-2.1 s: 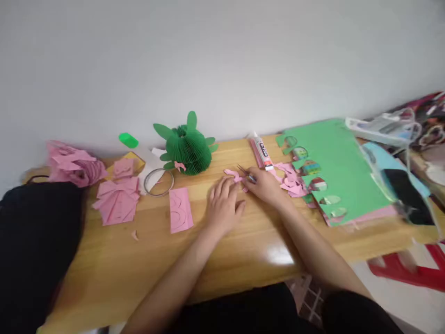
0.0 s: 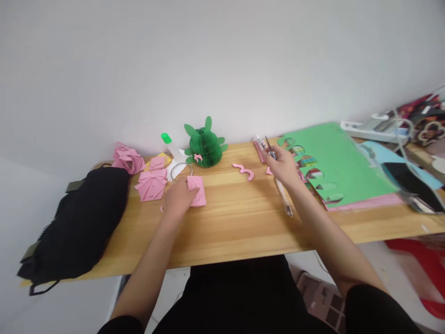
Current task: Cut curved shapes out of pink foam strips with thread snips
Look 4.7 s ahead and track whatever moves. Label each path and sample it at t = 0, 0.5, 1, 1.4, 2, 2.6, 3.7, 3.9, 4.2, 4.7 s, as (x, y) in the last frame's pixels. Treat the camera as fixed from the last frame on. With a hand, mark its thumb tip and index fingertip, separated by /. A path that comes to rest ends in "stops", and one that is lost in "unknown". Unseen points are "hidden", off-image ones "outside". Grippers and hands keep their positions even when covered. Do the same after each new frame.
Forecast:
black thread snips: (271, 151) (271, 167) (246, 184) (210, 186) (206, 186) (231, 171) (228, 126) (214, 137) (211, 144) (216, 141)
pink foam strip with drawn curves: (195, 190) (190, 191) (186, 191) (180, 191) (189, 183) (203, 170) (151, 97) (120, 91) (151, 114) (159, 117)
left hand: (196, 189)/(190, 185) (188, 184)/(183, 179) (189, 180)/(186, 177) (181, 177)/(180, 174) unknown
right hand: (262, 152)/(261, 155) (259, 166)/(260, 170) (235, 188)/(235, 181) (202, 193)/(205, 187) (199, 189)/(201, 184) (212, 176)/(221, 183) (233, 108)/(215, 137) (213, 132)/(205, 152) (208, 141)/(207, 159) (215, 130)/(212, 157)

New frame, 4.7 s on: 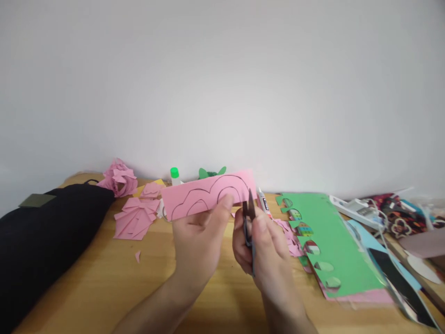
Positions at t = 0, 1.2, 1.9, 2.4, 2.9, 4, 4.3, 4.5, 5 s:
black thread snips: (250, 221) (257, 214) stops
left hand: (232, 195)/(228, 193) (236, 197)/(236, 198) (234, 196)/(234, 196) (234, 196)/(236, 203) (233, 194)/(227, 221) (239, 201)/(235, 211) (236, 198)/(223, 234) (238, 197)/(233, 224) (236, 199)/(228, 237)
right hand: (253, 212)/(238, 233) (263, 203)/(245, 225) (262, 204)/(244, 228) (260, 205)/(247, 230) (258, 204)/(248, 229) (260, 208)/(248, 234) stops

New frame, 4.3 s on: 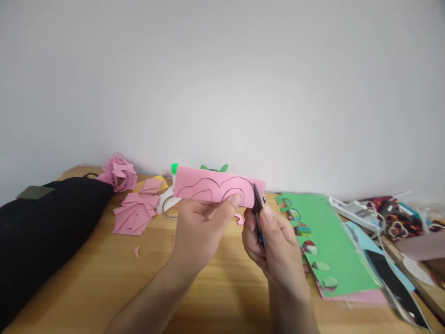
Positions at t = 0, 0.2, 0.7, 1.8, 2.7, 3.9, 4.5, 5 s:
pink foam strip with drawn curves: (218, 187) (218, 186) (219, 188) (216, 181) (220, 175) (221, 177) (223, 179) (224, 181)
left hand: (239, 195)/(225, 231) (241, 194)/(236, 221) (239, 196)/(230, 234) (233, 195)/(226, 225) (232, 192)/(233, 210) (233, 196)/(238, 210) (234, 203)/(237, 215) (232, 202)/(237, 215)
right hand: (262, 205)/(251, 232) (261, 207)/(251, 234) (262, 206)/(251, 232) (264, 209)/(254, 237) stops

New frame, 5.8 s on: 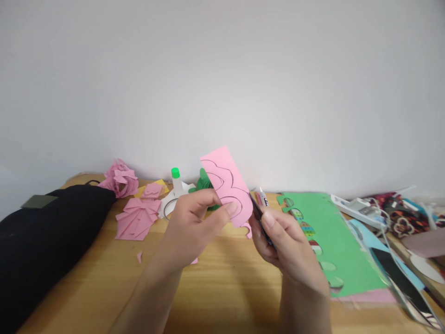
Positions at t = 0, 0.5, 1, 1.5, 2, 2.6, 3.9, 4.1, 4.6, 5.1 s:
black thread snips: (259, 215) (259, 216) (259, 216) (259, 215) (259, 215) (258, 216) (257, 216) (257, 216) (254, 220) (249, 224)
pink foam strip with drawn curves: (227, 185) (232, 183) (238, 186) (239, 186) (242, 185) (244, 189) (248, 192) (248, 193) (242, 198) (233, 200)
left hand: (235, 210)/(236, 217) (229, 201)/(229, 214) (231, 203)/(227, 219) (231, 203)/(230, 216) (230, 200)/(234, 212) (232, 206)/(230, 220) (232, 204)/(231, 220) (230, 204)/(229, 221) (225, 196)/(226, 212) (223, 194)/(221, 208)
right hand: (261, 212)/(258, 241) (262, 214)/(262, 243) (263, 214)/(259, 242) (261, 213)/(260, 240) (261, 213)/(260, 241) (263, 214)/(260, 243) (262, 214)/(264, 243) (261, 215)/(264, 246) (258, 221)/(267, 250) (252, 224)/(268, 254)

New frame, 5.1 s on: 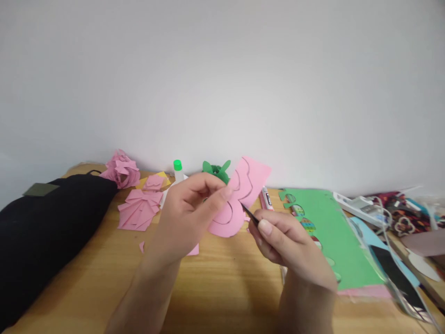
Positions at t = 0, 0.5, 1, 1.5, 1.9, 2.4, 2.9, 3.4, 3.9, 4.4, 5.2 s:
black thread snips: (253, 219) (266, 225) (277, 242) (271, 237) (270, 229) (269, 228) (270, 231) (270, 232) (264, 206) (261, 197) (263, 202)
pink foam strip with drawn curves: (238, 195) (226, 178) (248, 193) (256, 199) (256, 193) (255, 193) (257, 199) (256, 198) (254, 203) (254, 204) (251, 206)
left hand: (228, 188)/(225, 202) (224, 178)/(216, 179) (246, 194)/(240, 204) (251, 201)/(241, 223) (255, 198)/(252, 219) (253, 199)/(251, 222) (253, 204)/(248, 231) (252, 203)/(249, 225) (248, 202)/(241, 226) (246, 200)/(243, 223) (241, 197)/(238, 222)
right hand: (257, 219)/(272, 249) (278, 223)/(257, 247) (272, 210)/(263, 240) (269, 207)/(253, 236) (270, 208)/(258, 232) (269, 208)/(259, 233) (265, 210)/(264, 238) (260, 208)/(265, 239) (259, 214)/(268, 242) (259, 213)/(256, 236) (270, 207)/(267, 236)

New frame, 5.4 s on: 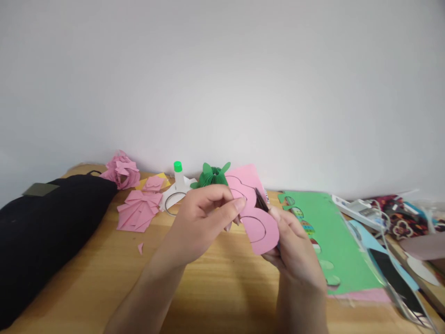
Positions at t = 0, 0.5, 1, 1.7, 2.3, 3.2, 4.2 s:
black thread snips: (263, 204) (263, 204) (263, 213) stops
left hand: (241, 201)/(237, 223) (241, 199)/(238, 221) (235, 194)/(237, 212) (240, 198)/(236, 220) (237, 193)/(238, 209) (238, 199)/(234, 218) (239, 198)/(233, 219)

